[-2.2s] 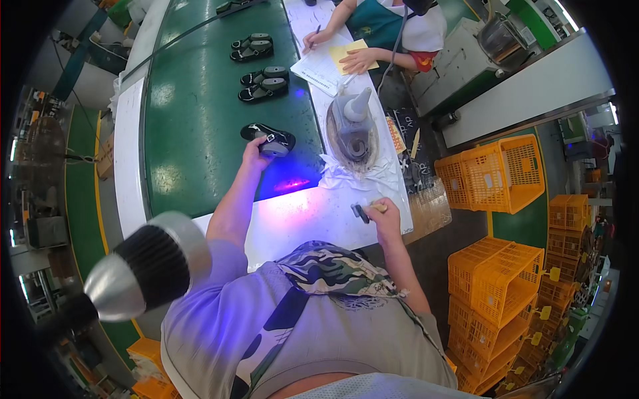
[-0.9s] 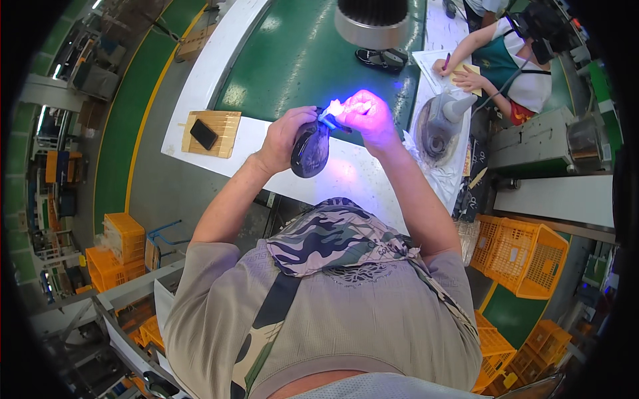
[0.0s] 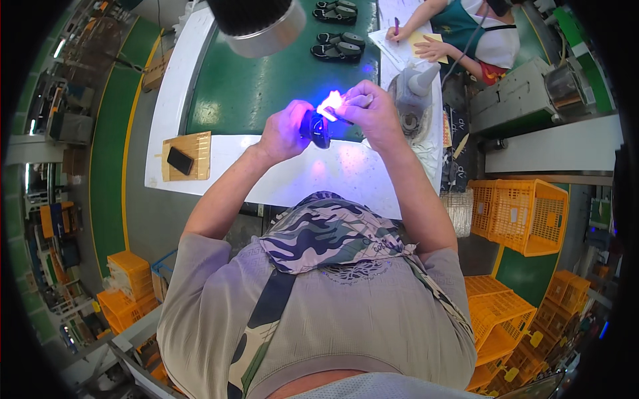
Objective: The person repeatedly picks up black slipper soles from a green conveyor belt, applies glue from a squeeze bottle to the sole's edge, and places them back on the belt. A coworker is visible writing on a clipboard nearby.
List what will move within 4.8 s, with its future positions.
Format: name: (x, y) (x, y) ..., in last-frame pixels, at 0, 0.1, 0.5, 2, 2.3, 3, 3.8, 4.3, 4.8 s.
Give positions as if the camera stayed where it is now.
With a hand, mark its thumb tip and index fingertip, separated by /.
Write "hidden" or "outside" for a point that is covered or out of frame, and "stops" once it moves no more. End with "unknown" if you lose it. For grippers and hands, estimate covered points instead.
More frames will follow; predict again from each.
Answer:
small glue brush: (339, 105) (338, 104) (334, 96) (338, 157) (346, 165) (341, 170) (280, 201) (247, 223) (239, 247)
black slipper sole: (316, 128) (315, 128) (310, 136) (309, 164) (313, 168) (304, 189) (261, 217) (222, 283) (230, 371)
left hand: (310, 131)/(310, 109) (309, 132)/(308, 110) (306, 163)/(312, 129) (301, 150)/(317, 147) (300, 153)/(318, 149) (285, 186)/(308, 173) (241, 222)/(260, 202) (217, 291)/(216, 279) (225, 374)/(225, 370)
right hand: (337, 109)/(348, 102) (335, 108)/(346, 101) (334, 99)/(343, 93) (339, 164)/(349, 153) (348, 171)/(359, 161) (343, 175)/(353, 165) (277, 204)/(281, 194) (246, 222)/(245, 214) (237, 246)/(237, 241)

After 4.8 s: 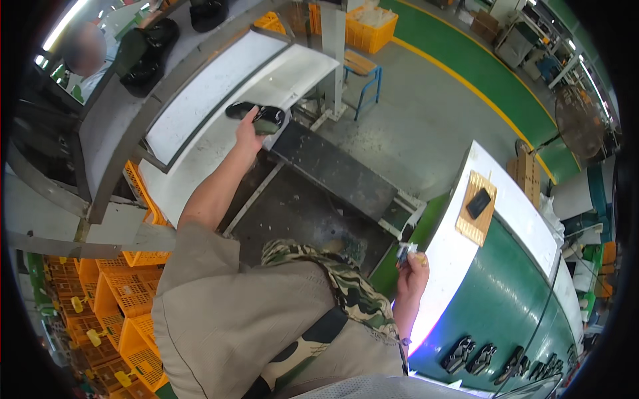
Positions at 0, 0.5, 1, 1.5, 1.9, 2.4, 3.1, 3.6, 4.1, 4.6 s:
small glue brush: (408, 254) (398, 240) (410, 290) (411, 325) (394, 365) (376, 379) (375, 395) (399, 389) (400, 390) (383, 393)
black slipper sole: (257, 116) (345, 88) outside hidden hidden hidden hidden hidden hidden hidden
black slipper sole: (452, 354) (452, 354) (452, 354) (452, 354) (452, 354) (452, 354) (452, 354) (450, 350) (454, 364) (460, 382)
left hand: (256, 107)/(260, 109) (346, 116)/(339, 64) outside (459, 51)/(462, 32) (398, 286)/(407, 275) (433, 325)/(425, 322) (456, 349)/(446, 338) (439, 339)/(438, 338) (450, 345)/(444, 347) (435, 362)/(451, 364)
right hand: (411, 255)/(414, 256) (400, 238)/(407, 241) (410, 290)/(413, 294) (419, 328)/(414, 331) (396, 367)/(393, 369) (377, 383)/(373, 384) (377, 395)/(373, 397) (395, 391)/(397, 391) (395, 392)/(398, 391) (382, 395)/(378, 396)

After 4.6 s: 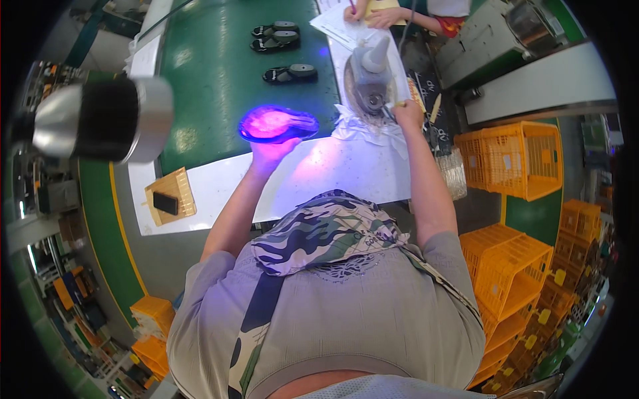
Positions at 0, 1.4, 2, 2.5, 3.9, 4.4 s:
small glue brush: (392, 108) (278, 143) (295, 115) (286, 127) (315, 179) (287, 190)
black slipper sole: (278, 125) (241, 196) (264, 185) (257, 190) (297, 216) (255, 278)
left hand: (299, 141)/(285, 113) (262, 162)/(251, 144) (281, 187)/(279, 157) (275, 176)/(279, 151) (274, 193)/(291, 186) (246, 241)/(255, 228)
right hand: (394, 109)/(399, 108) (279, 145)/(285, 134) (297, 120)/(304, 113) (290, 132)/(297, 125) (320, 182)/(324, 173) (290, 193)/(294, 184)

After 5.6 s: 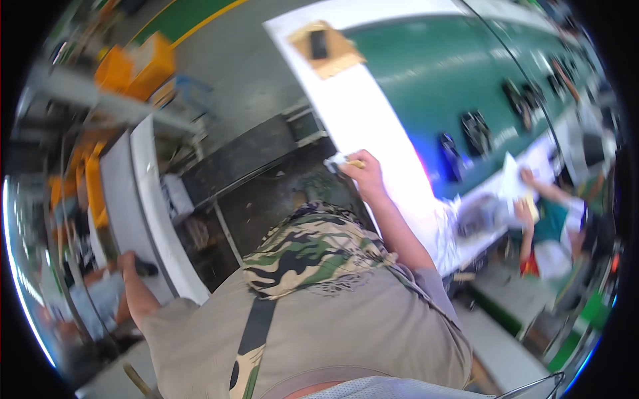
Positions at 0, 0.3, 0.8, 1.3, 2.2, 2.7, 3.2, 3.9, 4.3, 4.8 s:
small glue brush: (341, 164) (396, 189) (438, 244) (424, 266) (465, 141) (461, 152) (472, 165) (468, 164) (450, 168) (433, 185)
black slipper sole: (452, 158) (452, 158) (452, 158) (458, 153) (464, 155) (459, 157) (459, 168) (452, 177) (448, 176) (429, 183)
left hand: (131, 250)/(125, 253) (187, 156)/(181, 156) (438, 151)/(422, 157) (448, 151)/(447, 153) (429, 140)/(446, 129) (427, 145)/(444, 130) (415, 162)/(434, 151) (408, 177)/(425, 165) (417, 166)/(423, 162) (410, 158)/(412, 166)
right hand: (339, 167)/(346, 163) (396, 189)/(401, 189) (439, 244)/(441, 249) (426, 267)/(427, 272) (464, 144)/(471, 148) (460, 155)/(466, 154) (470, 169)/(478, 172) (465, 168)/(472, 172) (447, 170)/(455, 172) (431, 191)/(440, 190)

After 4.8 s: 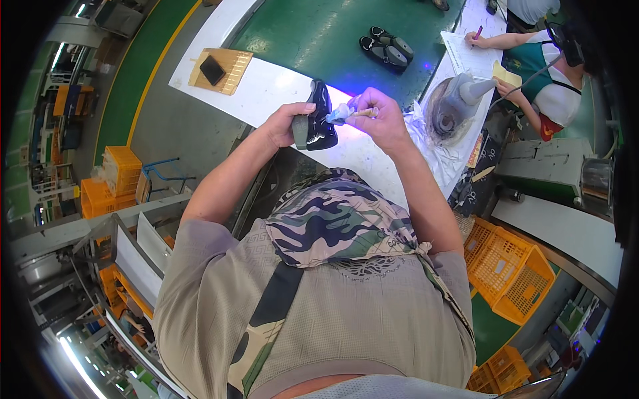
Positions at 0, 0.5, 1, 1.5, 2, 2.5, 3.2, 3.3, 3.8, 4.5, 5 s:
small glue brush: (347, 114) (341, 137) (308, 141) (245, 148) (263, 138) (316, 127) (431, 179) (431, 194) (421, 167) (382, 60) (378, 64)
black slipper sole: (316, 119) (309, 150) (277, 163) (217, 186) (117, 282) hidden hidden hidden hidden hidden hidden
black slipper sole: (383, 55) (383, 55) (383, 55) (383, 55) (383, 55) (383, 55) (383, 55) (383, 55) (364, 65) (325, 82) (334, 90)
left hand: (313, 106)/(330, 110) (297, 134)/(315, 139) (264, 152)/(289, 145) (211, 177)/(229, 164) (126, 270)/(131, 267) (142, 238)/(143, 242) (387, 61)/(376, 74) (390, 62)/(381, 76) (358, 76)/(368, 76) (337, 78)/(336, 53) (343, 82)/(345, 61)
right hand: (349, 120)/(359, 113) (345, 141)/(356, 135) (312, 144)/(322, 136) (251, 149)/(254, 140) (265, 143)/(267, 134) (315, 131)/(323, 125) (431, 178)/(438, 183) (432, 191)/(439, 197) (424, 166)/(431, 171) (381, 66)/(390, 63) (379, 67)/(386, 65)

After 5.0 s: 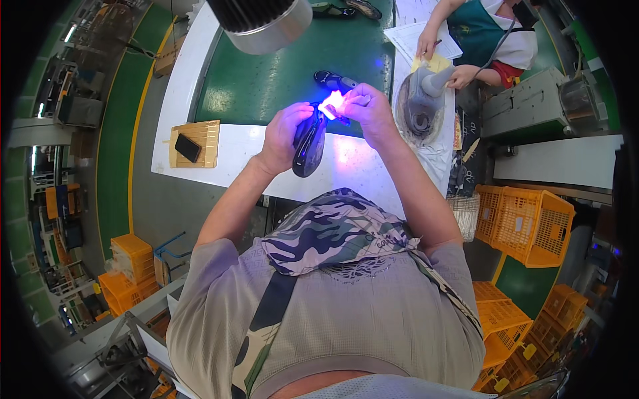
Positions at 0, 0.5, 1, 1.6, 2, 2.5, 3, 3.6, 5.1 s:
small glue brush: (339, 104) (351, 102) (351, 96) (338, 109) (334, 135) (344, 162) (357, 178) (346, 188) (276, 190)
black slipper sole: (309, 143) (325, 126) (322, 140) (313, 146) (311, 146) (322, 173) (333, 192) (321, 205) (177, 390)
left hand: (314, 132)/(308, 114) (323, 132)/(322, 113) (321, 162)/(331, 135) (314, 140)/(326, 129) (308, 130)/(318, 130) (317, 153)/(332, 156) (321, 172)/(342, 175) (308, 194)/(326, 190) (157, 380)/(155, 383)
right hand: (341, 106)/(347, 101) (350, 107)/(359, 102) (352, 101)/(362, 98) (339, 114)/(349, 110) (335, 140)/(344, 133) (348, 167)/(355, 157) (362, 184)/(371, 173) (351, 190)/(360, 181) (278, 196)/(281, 188)

